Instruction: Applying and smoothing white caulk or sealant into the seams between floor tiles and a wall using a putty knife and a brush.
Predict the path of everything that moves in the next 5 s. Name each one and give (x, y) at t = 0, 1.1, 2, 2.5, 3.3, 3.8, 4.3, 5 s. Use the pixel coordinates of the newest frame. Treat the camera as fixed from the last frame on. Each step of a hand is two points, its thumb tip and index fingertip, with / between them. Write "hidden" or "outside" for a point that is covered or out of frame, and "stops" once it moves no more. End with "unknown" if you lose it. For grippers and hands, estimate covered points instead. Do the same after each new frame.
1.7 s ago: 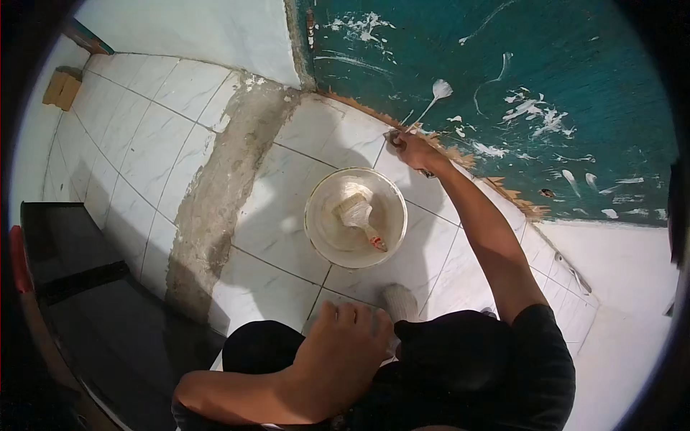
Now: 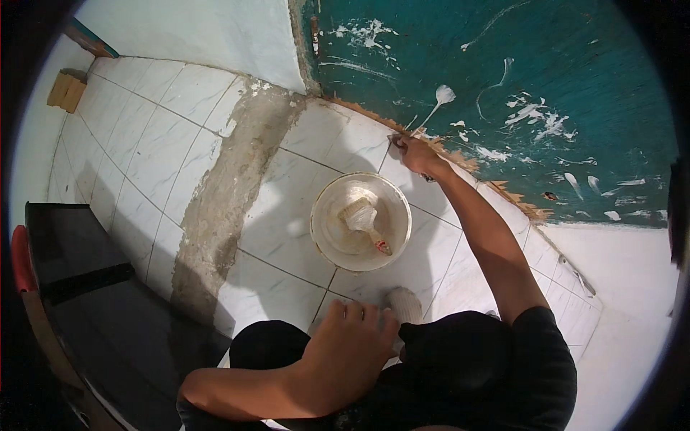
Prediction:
metal putty knife with dark handle: (408, 152) (391, 164) (396, 159) (396, 156) (388, 158) (395, 158) (388, 156) (394, 157)
left hand: (387, 355)/(384, 319) (371, 345)/(364, 308) (373, 344)/(368, 306) (374, 342)/(368, 305) (375, 341)/(372, 304) (372, 341)/(370, 305) (373, 340)/(369, 304) (374, 341)/(368, 310)
right hand: (402, 151)/(399, 147) (388, 151)/(389, 154) (395, 148)/(393, 151) (390, 149)/(386, 151) (387, 148)/(385, 148) (391, 147)/(388, 148) (385, 145)/(381, 146) (390, 146)/(387, 148)

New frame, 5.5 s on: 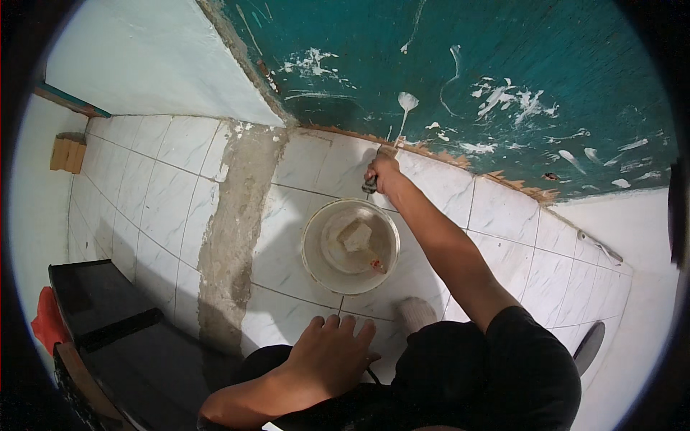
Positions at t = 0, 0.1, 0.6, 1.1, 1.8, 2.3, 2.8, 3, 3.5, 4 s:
metal putty knife with dark handle: (378, 167) (377, 170) (382, 166) (358, 169) (369, 167) (369, 167) (370, 165) (351, 168) (363, 167) (372, 168)
right hand: (374, 157)/(370, 158) (370, 161)/(364, 163) (368, 165)/(368, 172) (368, 158)/(365, 160) (364, 156)/(363, 157) (372, 157)/(367, 158) (356, 156)/(353, 154) (359, 157)/(355, 157) (359, 157)/(358, 161) (359, 167)/(354, 170)

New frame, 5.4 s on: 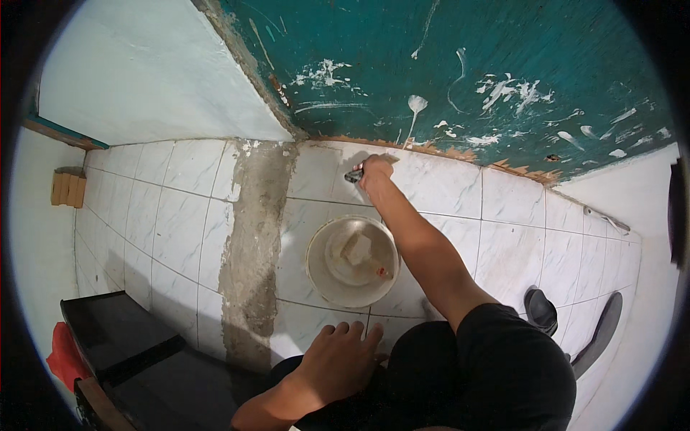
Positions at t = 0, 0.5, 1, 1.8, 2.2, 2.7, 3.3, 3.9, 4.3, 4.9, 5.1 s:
metal putty knife with dark handle: (371, 167) (377, 165) (379, 159) (439, 212) (501, 268) (497, 223) (495, 220) (499, 217) (497, 214) (500, 209) (504, 207)
left hand: (379, 359)/(382, 329) (373, 360)/(379, 331) (371, 358)/(378, 330) (396, 374)/(397, 343) (398, 376)/(401, 339) (405, 367)/(401, 335) (410, 364)/(407, 331) (408, 362)/(406, 329) stops
right hand: (384, 156)/(377, 156) (379, 155)/(374, 153) (381, 153)/(375, 153) (448, 224)/(442, 208) (502, 277)/(498, 261) (496, 227)/(494, 226) (493, 226)/(492, 215) (493, 219)/(492, 206) (493, 216)/(493, 204) (495, 204)/(495, 193) (499, 203)/(500, 193)

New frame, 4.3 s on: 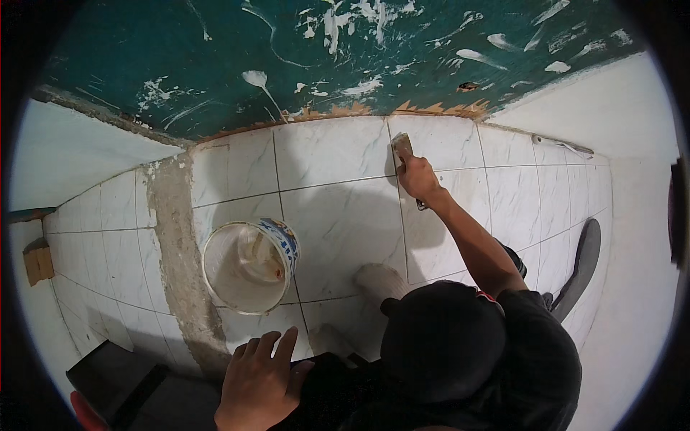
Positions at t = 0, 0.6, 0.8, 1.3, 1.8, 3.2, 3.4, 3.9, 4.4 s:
metal putty knife with dark handle: (409, 162) (411, 155) (419, 151) (410, 138) (405, 142) (451, 193) (455, 171) (415, 168) (409, 168)
right hand: (404, 165)/(401, 152) (404, 152)/(403, 139) (411, 149)/(410, 137) (403, 133)/(401, 128) (399, 134)/(398, 130) (447, 190)/(440, 179) (450, 169)/(446, 158) (413, 177)/(408, 169) (409, 175)/(407, 171)

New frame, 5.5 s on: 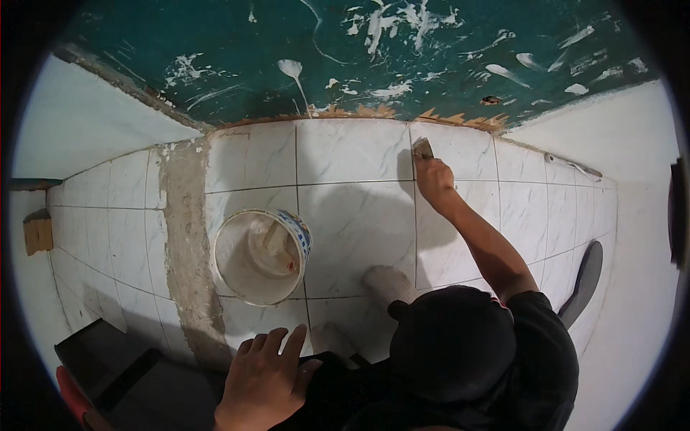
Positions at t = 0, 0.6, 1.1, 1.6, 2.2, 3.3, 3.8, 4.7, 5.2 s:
metal putty knife with dark handle: (426, 158) (424, 156) (423, 159) (424, 149) (377, 196) (327, 193) (325, 196) (322, 196) (320, 202)
left hand: (315, 364)/(300, 328) (312, 363)/(303, 327) (318, 366)/(305, 329) (316, 365)/(303, 328) (325, 367)/(308, 334) stops
right hand: (420, 164)/(418, 161) (421, 165)/(418, 156) (421, 167)/(418, 160) (420, 150)/(418, 144) (376, 208)/(371, 196) (336, 206)/(327, 202) (330, 200)/(314, 195) (333, 205)/(317, 199) (332, 214)/(316, 206)

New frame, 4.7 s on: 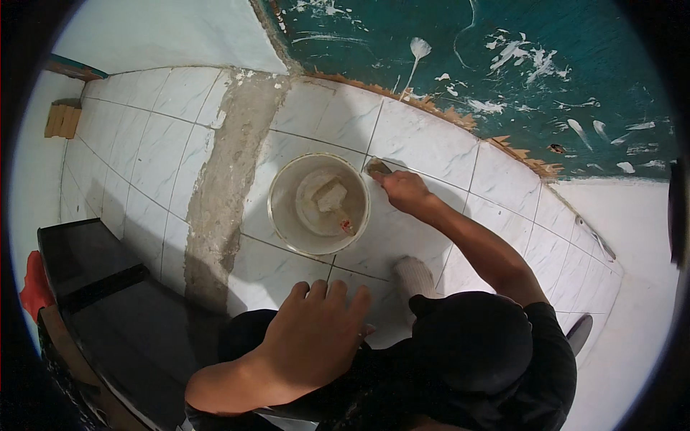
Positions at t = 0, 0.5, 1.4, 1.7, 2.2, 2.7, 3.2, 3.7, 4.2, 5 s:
metal putty knife with dark handle: (385, 176) (382, 180) (379, 197) (379, 204) (378, 188) (378, 189) (389, 191) (386, 161) (397, 217) (434, 225)
right hand: (393, 188)/(379, 177) (389, 195)/(377, 183) (378, 207)/(371, 195) (383, 217)/(373, 201) (382, 205)/(374, 192) (379, 206)/(374, 194) (388, 204)/(383, 191) (390, 175)/(383, 167) (400, 236)/(392, 221) (432, 235)/(429, 223)

